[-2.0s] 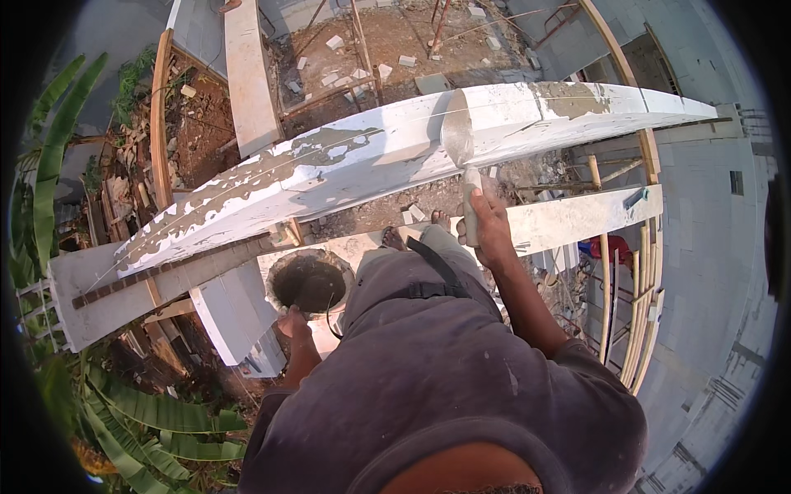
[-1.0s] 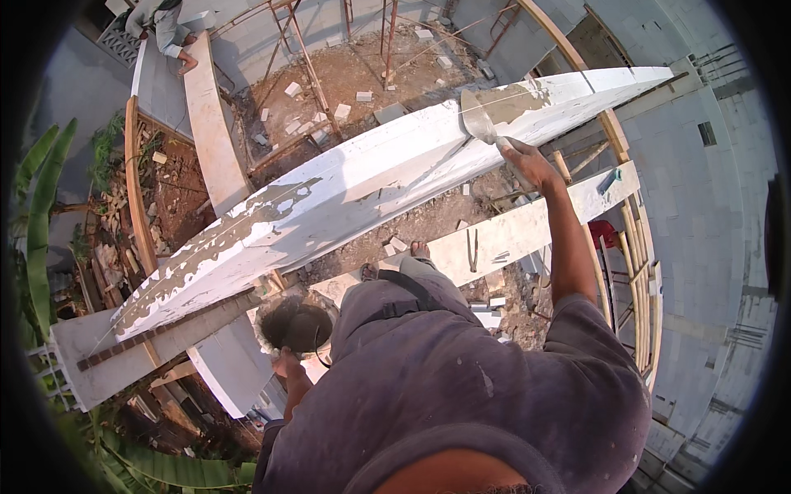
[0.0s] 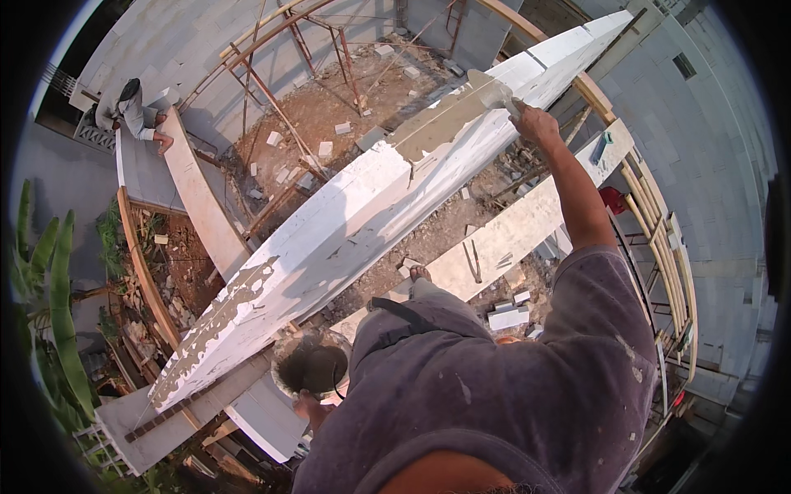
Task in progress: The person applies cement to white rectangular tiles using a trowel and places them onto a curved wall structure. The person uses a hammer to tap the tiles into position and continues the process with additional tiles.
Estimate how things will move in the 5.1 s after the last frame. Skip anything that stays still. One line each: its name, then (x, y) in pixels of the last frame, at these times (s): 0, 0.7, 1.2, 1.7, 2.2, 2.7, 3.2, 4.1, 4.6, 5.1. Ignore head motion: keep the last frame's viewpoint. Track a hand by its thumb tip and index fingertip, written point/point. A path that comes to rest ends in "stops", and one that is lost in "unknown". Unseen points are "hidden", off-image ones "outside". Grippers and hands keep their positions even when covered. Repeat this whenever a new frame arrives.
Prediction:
metal trowel with wooden handle: (499, 98) (494, 92) (431, 125) (442, 132) (430, 192) (425, 168) (502, 141) (341, 274) (329, 328) (297, 358)
cement-crusted mortar bucket: (311, 364) (326, 377) (327, 365) (325, 365) (318, 360) (310, 356) (304, 361) (307, 362) (313, 360) (299, 387)
left hand: (306, 390)/(306, 398) (319, 403)/(321, 410) (320, 392)/(321, 400) (314, 392)/(313, 400) (309, 387)/(309, 394) (302, 377)/(298, 385) (298, 386)/(297, 395) (293, 387)/(287, 389) (307, 385)/(307, 392) (300, 403)/(300, 411)
right hand: (515, 117)/(518, 101) (505, 107)/(509, 97) (457, 145)/(455, 126) (470, 159)/(465, 134) (448, 235)/(454, 211) (464, 190)/(459, 166) (507, 150)/(500, 153) (374, 294)/(371, 273) (353, 309)/(345, 307) (310, 329)/(299, 330)

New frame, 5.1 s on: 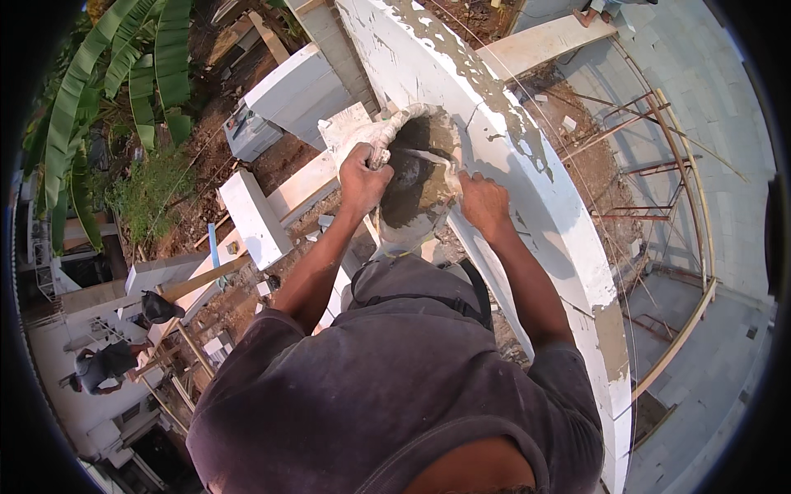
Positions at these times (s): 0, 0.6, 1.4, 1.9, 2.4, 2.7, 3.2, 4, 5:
metal trowel with wooden handle: (418, 161) (421, 187) (482, 25) (420, 84) (354, 199) (379, 112) stops
cement-crusted mortar bucket: (408, 173) (369, 123) (312, 183) (303, 267) (288, 198) (294, 159) (303, 116) (343, 88) (338, 110)
left hand: (384, 168)/(373, 166) (355, 132)/(345, 132) (298, 199)/(292, 205) (293, 284)/(292, 294) (286, 233)/(284, 234) (290, 190)/(289, 191) (287, 142)/(286, 143) (328, 108)/(327, 115) (285, 183)/(291, 188)
right hand: (468, 194)/(465, 179) (417, 189)/(417, 183) (450, 44)/(460, 27) (403, 113)/(404, 93) (326, 175)/(325, 161) (340, 116)/(354, 114) (328, 79)/(334, 86) (365, 64)/(370, 71) (308, 120)/(309, 113)

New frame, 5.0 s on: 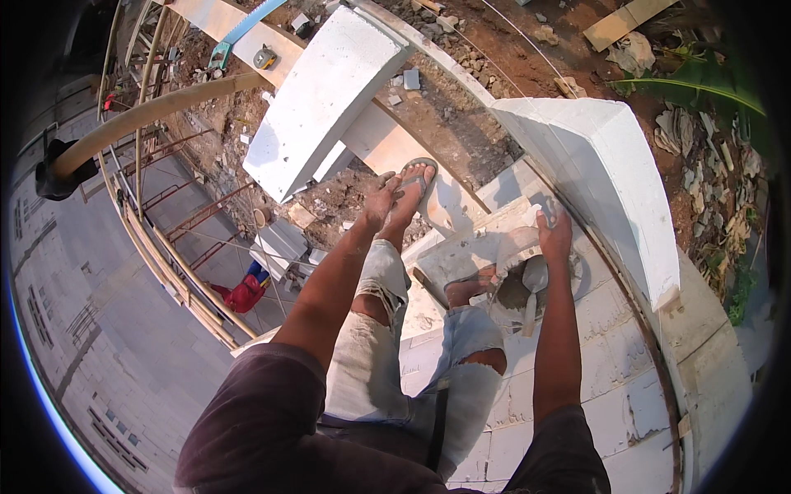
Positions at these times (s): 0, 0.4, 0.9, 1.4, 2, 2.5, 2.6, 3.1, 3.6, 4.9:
metal trowel with wooden handle: (534, 287) (534, 287) (534, 287) (534, 287) (534, 287) (534, 287) (534, 287) (534, 287) (534, 287) (526, 268)
white rectangular concrete block: (324, 101) (323, 100) (330, 109) (345, 135) (349, 201) (477, 304) (494, 317) (503, 312) (455, 314) (433, 320)
left hand: (396, 180)/(395, 176) (304, 158)/(326, 170) (300, 144)/(325, 135) (306, 171)/(326, 155) (292, 210)/(315, 198) (403, 263)/(432, 265) (423, 273)/(452, 276) (429, 281)/(464, 271) (378, 329)/(399, 301) (442, 400)/(419, 359)
right hand: (538, 215)/(555, 204) (388, 45)/(420, 41) (384, 51)/(407, 50) (421, 125)/(439, 120) (408, 207)/(444, 189) (504, 416)/(558, 394) (518, 425)/(570, 407) (501, 399)/(566, 390) (418, 329)/(510, 335) (520, 303)/(529, 297)

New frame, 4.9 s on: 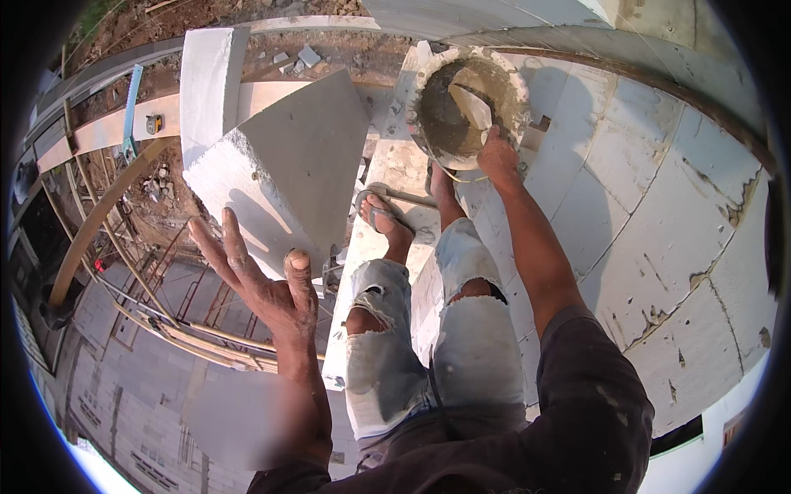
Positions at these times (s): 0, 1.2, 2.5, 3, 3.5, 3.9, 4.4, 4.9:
metal trowel with wooden handle: (477, 114) (480, 172) (343, 263) (413, 271) (406, 197) (469, 151) (492, 147) (470, 126)
white rectangular concrete block: (282, 173) (282, 173) (282, 173) (282, 173) (282, 173) (282, 173) (282, 173) (290, 190)
left hand: (305, 258)/(229, 211) (468, 133)/(462, 103) (434, 188)/(429, 176) (444, 163)/(438, 152) (419, 175)/(409, 162) (420, 173)/(408, 157) (438, 140)/(425, 126) (435, 187)/(418, 172)
right hand: (489, 147)/(495, 136) (489, 180)/(488, 160) (348, 339)/(376, 283) (457, 335)/(454, 298) (447, 217)/(434, 180) (458, 186)/(454, 152) (498, 173)/(507, 150) (400, 94)/(408, 76)

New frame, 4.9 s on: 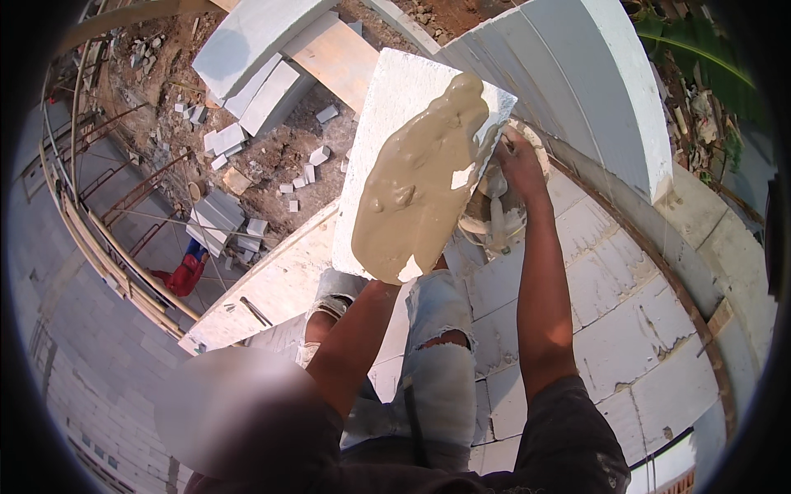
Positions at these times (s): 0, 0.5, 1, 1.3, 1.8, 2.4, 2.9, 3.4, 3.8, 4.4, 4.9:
white rectangular concrete block: (420, 167) (383, 153) hidden hidden hidden hidden hidden hidden hidden outside outside
left hand: (445, 230)/(434, 207) (406, 223)/(385, 192) (296, 441)/(184, 348) unknown
right hand: (492, 144)/(498, 133) (432, 54)/(414, 54) (522, 272)/(479, 201) unknown

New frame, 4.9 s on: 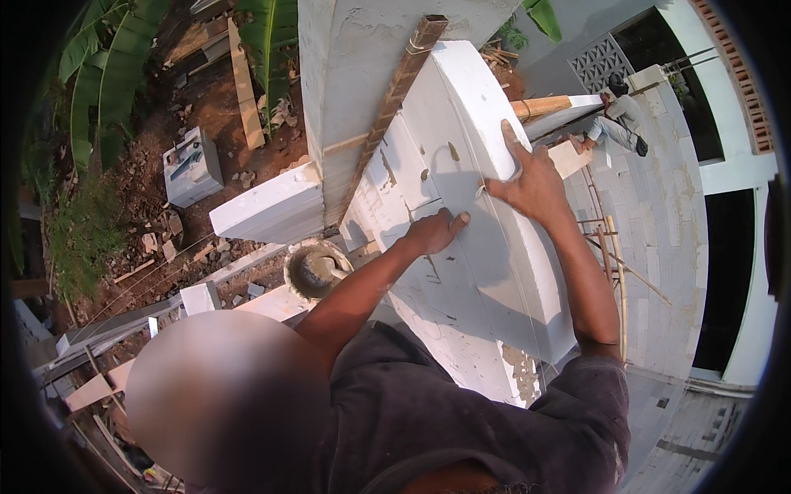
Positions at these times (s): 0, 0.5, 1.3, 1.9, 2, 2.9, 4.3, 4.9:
white rectangular concrete block: (488, 198) (495, 233) (537, 252) (489, 227) (489, 230) (495, 230) (492, 224) (483, 220)
left hand: (468, 215)/(445, 223) (463, 224)/(449, 236) (472, 157)/(457, 158) (528, 162)/(506, 116) (529, 163)/(506, 117) (530, 162)/(505, 114) (535, 160)/(506, 115) (525, 157)/(499, 108)
right hand: (485, 187)/(507, 125) (549, 219)/(557, 196) (547, 334)/(560, 297) (555, 350)/(546, 344) (556, 345)/(546, 338) (571, 351)/(557, 339) (633, 304)/(609, 312) (629, 269)/(607, 265)

